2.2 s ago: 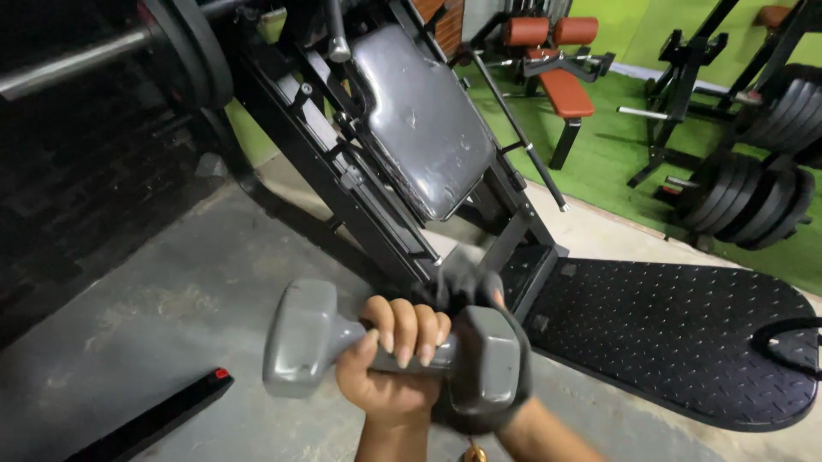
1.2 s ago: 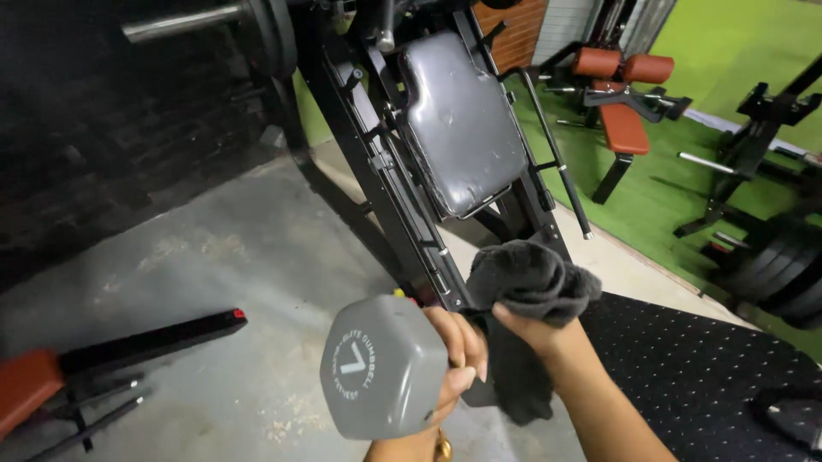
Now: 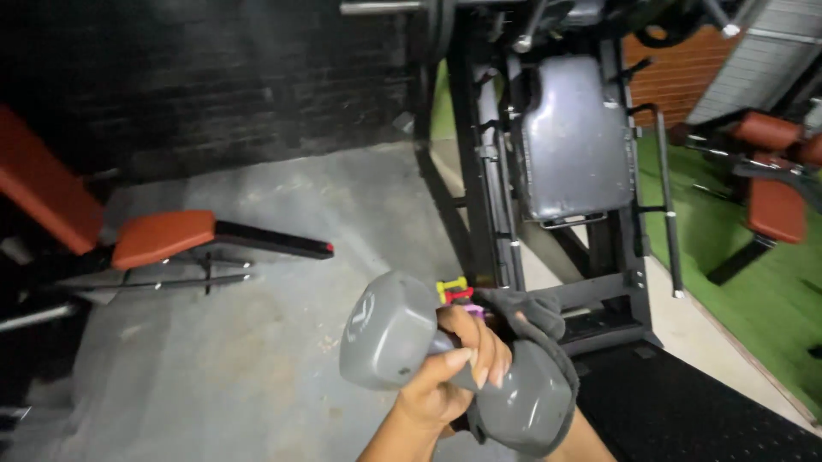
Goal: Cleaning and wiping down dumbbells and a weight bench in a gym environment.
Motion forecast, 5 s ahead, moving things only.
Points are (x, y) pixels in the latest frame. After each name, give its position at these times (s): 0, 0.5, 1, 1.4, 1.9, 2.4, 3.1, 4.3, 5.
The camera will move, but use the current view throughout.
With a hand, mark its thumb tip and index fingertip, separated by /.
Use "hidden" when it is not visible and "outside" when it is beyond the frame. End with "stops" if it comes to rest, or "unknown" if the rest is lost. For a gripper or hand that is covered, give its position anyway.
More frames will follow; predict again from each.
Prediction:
gray hex dumbbell: (456, 363) (419, 389) outside outside outside outside outside outside outside
dark gray towel: (529, 340) (489, 316) (281, 432) (243, 426) outside (367, 419) outside outside outside
left hand: (465, 357)/(466, 358) (406, 347)/(413, 293) (223, 397)/(231, 337) (159, 435)/(196, 394) (146, 422)/(171, 417) (149, 436)/(177, 418) outside outside outside
right hand: (532, 322)/(512, 313) (457, 357)/(440, 335) outside/(265, 428) (235, 453)/(234, 412) outside (395, 461)/(379, 457) outside outside outside

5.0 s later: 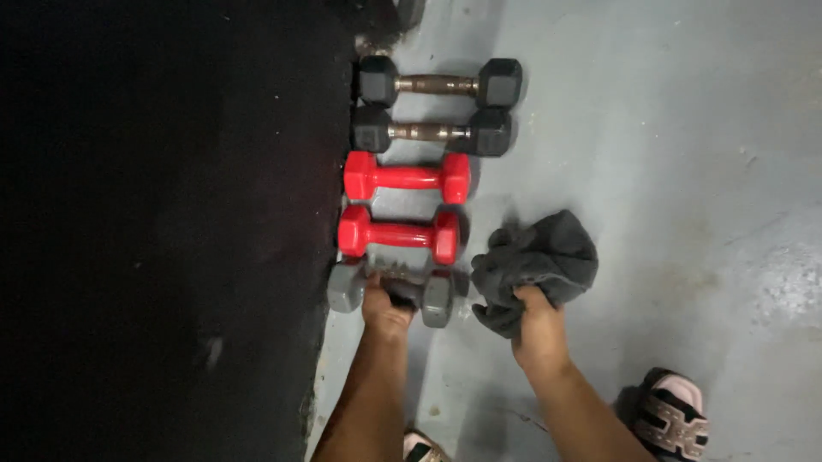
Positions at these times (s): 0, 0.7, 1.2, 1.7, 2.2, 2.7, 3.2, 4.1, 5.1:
gray hex dumbbell: (392, 291) (395, 268) outside hidden hidden hidden hidden hidden hidden
dark gray towel: (534, 267) (557, 278) outside hidden hidden hidden hidden hidden hidden
left hand: (376, 265)/(388, 259) (404, 274)/(398, 276) outside unknown
right hand: (520, 286)/(524, 267) (550, 298)/(552, 277) outside unknown

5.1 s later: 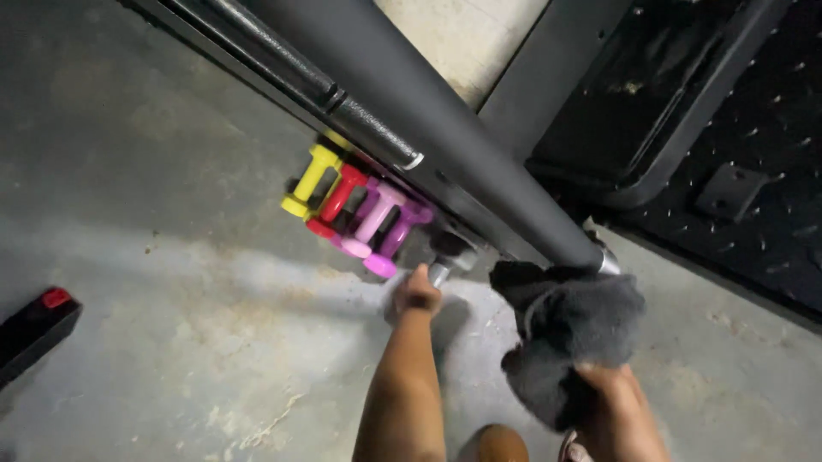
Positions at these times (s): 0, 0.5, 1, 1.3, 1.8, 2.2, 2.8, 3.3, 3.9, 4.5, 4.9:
gray hex dumbbell: (434, 275) (420, 437) outside hidden hidden hidden hidden hidden hidden hidden hidden
dark gray towel: (568, 334) (541, 454) hidden hidden hidden hidden hidden hidden hidden hidden hidden
left hand: (439, 288)/(431, 269) outside unknown
right hand: (594, 367)/(580, 343) outside unknown

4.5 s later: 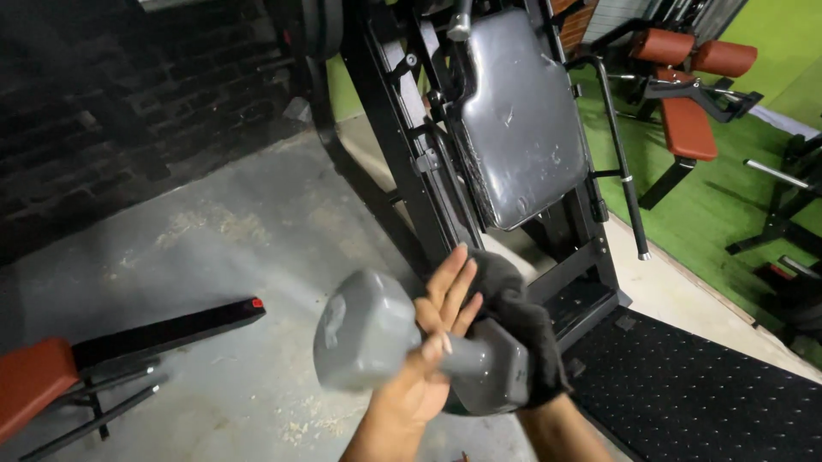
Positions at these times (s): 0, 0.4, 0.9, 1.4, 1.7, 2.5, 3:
gray hex dumbbell: (424, 352) (406, 310) (469, 354) (470, 316) (464, 312) (484, 367) outside
dark gray towel: (520, 327) (534, 326) (532, 333) (535, 352) (563, 295) (539, 271) (422, 375)
left hand: (443, 340)/(435, 340) (407, 282)/(407, 287) (478, 338)/(475, 339) (429, 281)/(454, 296) (418, 285)/(447, 298) (458, 330)/(469, 340) (494, 410)/(441, 384)
right hand: (504, 305)/(475, 305) (527, 355)/(494, 342) (555, 392)/(524, 377) (550, 362)/(519, 357) (585, 289)/(540, 293) (536, 294)/(523, 243) (415, 385)/(394, 332)

